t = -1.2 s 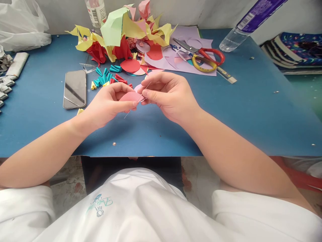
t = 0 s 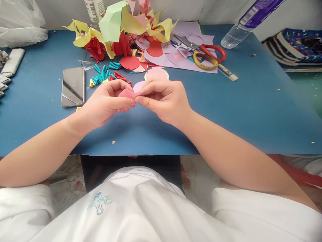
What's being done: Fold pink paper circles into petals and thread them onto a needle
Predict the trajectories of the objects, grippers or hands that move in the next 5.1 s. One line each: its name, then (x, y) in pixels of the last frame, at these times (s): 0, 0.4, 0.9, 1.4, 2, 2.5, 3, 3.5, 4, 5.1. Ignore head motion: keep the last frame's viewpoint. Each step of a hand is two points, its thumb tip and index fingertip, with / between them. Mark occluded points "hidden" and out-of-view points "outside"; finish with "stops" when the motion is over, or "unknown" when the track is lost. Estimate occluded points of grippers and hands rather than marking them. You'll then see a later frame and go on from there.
thin metal needle: (137, 95) hidden hidden hidden (139, 93) (137, 97) (136, 100) (136, 99) (134, 102) (142, 88)
left hand: (140, 106)/(129, 96) (144, 98)/(132, 103) (147, 99)/(135, 104) (146, 104)/(132, 104) (142, 102)/(133, 102) (143, 102)/(133, 104) (142, 102)/(134, 104) (140, 106)/(133, 110) (148, 104)/(131, 109) (151, 99)/(127, 107)
right hand: (126, 100)/(135, 102) (129, 96)/(136, 98) (128, 93)/(138, 101) (128, 97)/(136, 99) (128, 98)/(137, 97) (135, 99)/(137, 100) (126, 99)/(141, 98) (138, 103)/(140, 105) (129, 109)/(138, 102) (127, 95)/(135, 100)

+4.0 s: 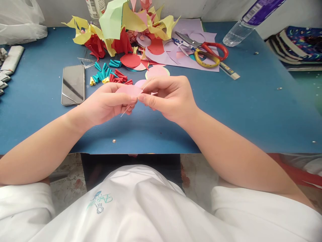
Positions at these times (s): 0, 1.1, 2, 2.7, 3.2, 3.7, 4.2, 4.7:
thin metal needle: (135, 100) (143, 86) (142, 88) (141, 87) (141, 87) hidden hidden hidden
left hand: (149, 102)/(132, 107) (152, 97)/(128, 105) (150, 106)/(134, 104) (146, 105)/(122, 107) (143, 102)/(119, 108) unknown
right hand: (130, 106)/(139, 99) (127, 92)/(136, 98) (137, 96)/(133, 95) (133, 94)/(135, 96) (127, 96)/(134, 99) (133, 95)/(134, 94) (125, 97)/(136, 97) (133, 95)/(132, 98)

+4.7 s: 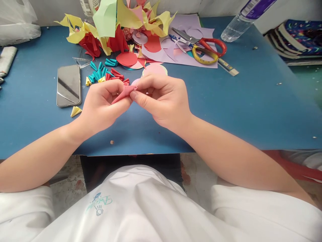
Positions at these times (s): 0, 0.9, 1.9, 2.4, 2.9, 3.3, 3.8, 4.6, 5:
pink paper piece: (125, 92) (125, 91) (126, 106) (125, 107) (126, 104) (126, 106) (127, 107) (130, 109) (131, 111)
thin metal needle: hidden (133, 90) (132, 106) (134, 106) (131, 101) (133, 106) (134, 108) (135, 107) (135, 111)
left hand: (140, 105)/(111, 109) (137, 100)/(121, 110) (139, 101)/(129, 99) (135, 106)/(127, 99) (133, 102)/(125, 94) (130, 103)/(130, 91) (136, 106)/(134, 98) (129, 106)/(135, 106) (130, 108)/(135, 108)
right hand: (129, 95)/(128, 99) (131, 92)/(129, 97) (120, 105)/(131, 107) (125, 105)/(130, 106) (129, 108)/(127, 104) (129, 112)/(143, 100) (128, 112)/(145, 101) (137, 110)/(148, 100) (133, 113)/(147, 102)

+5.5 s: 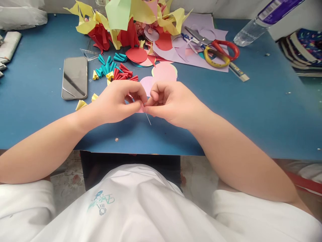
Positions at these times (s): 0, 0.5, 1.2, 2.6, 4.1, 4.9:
pink paper piece: (141, 109) (140, 110) (141, 105) (130, 92) (143, 82) (139, 86)
thin metal needle: (144, 110) (147, 113) (147, 112) (132, 90) hidden hidden
left hand: (138, 106)/(144, 107) (141, 108)/(144, 108) (146, 109)/(147, 89) (137, 104)/(149, 67) (151, 93)/(133, 80) (150, 96)/(136, 85)
right hand: (134, 114)/(156, 101) (137, 116)/(161, 101) (144, 112)/(162, 98) (131, 98)/(140, 100) (143, 68)/(155, 81) (149, 72)/(159, 99)

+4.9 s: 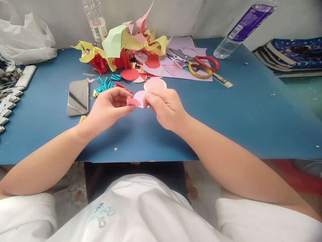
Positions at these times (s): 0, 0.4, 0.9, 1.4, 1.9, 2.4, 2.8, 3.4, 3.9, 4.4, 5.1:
pink paper piece: (133, 101) (133, 100) (132, 102) (130, 99) (126, 96) (123, 75) (128, 86) (129, 87) (130, 86) stops
thin metal needle: hidden (155, 90) (146, 96) (143, 92) hidden hidden hidden hidden hidden hidden hidden
left hand: (142, 109)/(131, 100) (146, 110)/(128, 103) (145, 112)/(130, 102) (139, 109)/(129, 100) (137, 98)/(124, 97) (132, 77)/(125, 74) (141, 91)/(128, 87) (140, 94)/(128, 88) (141, 93)/(127, 88) (142, 89)/(126, 86) (147, 88)/(126, 87)
right hand: (138, 91)/(150, 111) (135, 90)/(145, 100) (129, 99)/(139, 102) (127, 105)/(137, 99) (125, 103)/(130, 99) (121, 79)/(131, 76) (126, 93)/(135, 88) (128, 92)/(135, 89) (128, 88)/(137, 89) (126, 85)/(136, 87) (125, 84)/(137, 86)

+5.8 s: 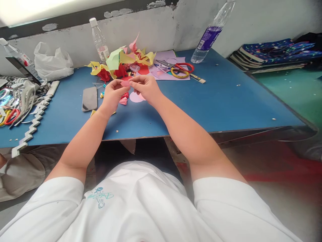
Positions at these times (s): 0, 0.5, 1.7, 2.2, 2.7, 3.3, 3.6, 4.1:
pink paper piece: (126, 83) (126, 84) (125, 85) (127, 86) (131, 88) (130, 86) stops
left hand: (135, 83)/(123, 86) (132, 82)/(124, 87) (134, 86)/(123, 88) (137, 88)/(125, 90) (137, 92)/(129, 92) (136, 91)/(130, 91) (136, 89)/(129, 90) (136, 86)/(128, 90)
right hand: (123, 83)/(129, 84) (124, 85)/(129, 86) (125, 91)/(128, 88) (125, 88)/(132, 87) (130, 86)/(135, 85) (130, 81)/(136, 80) (130, 82)/(137, 80) (124, 89)/(135, 80)

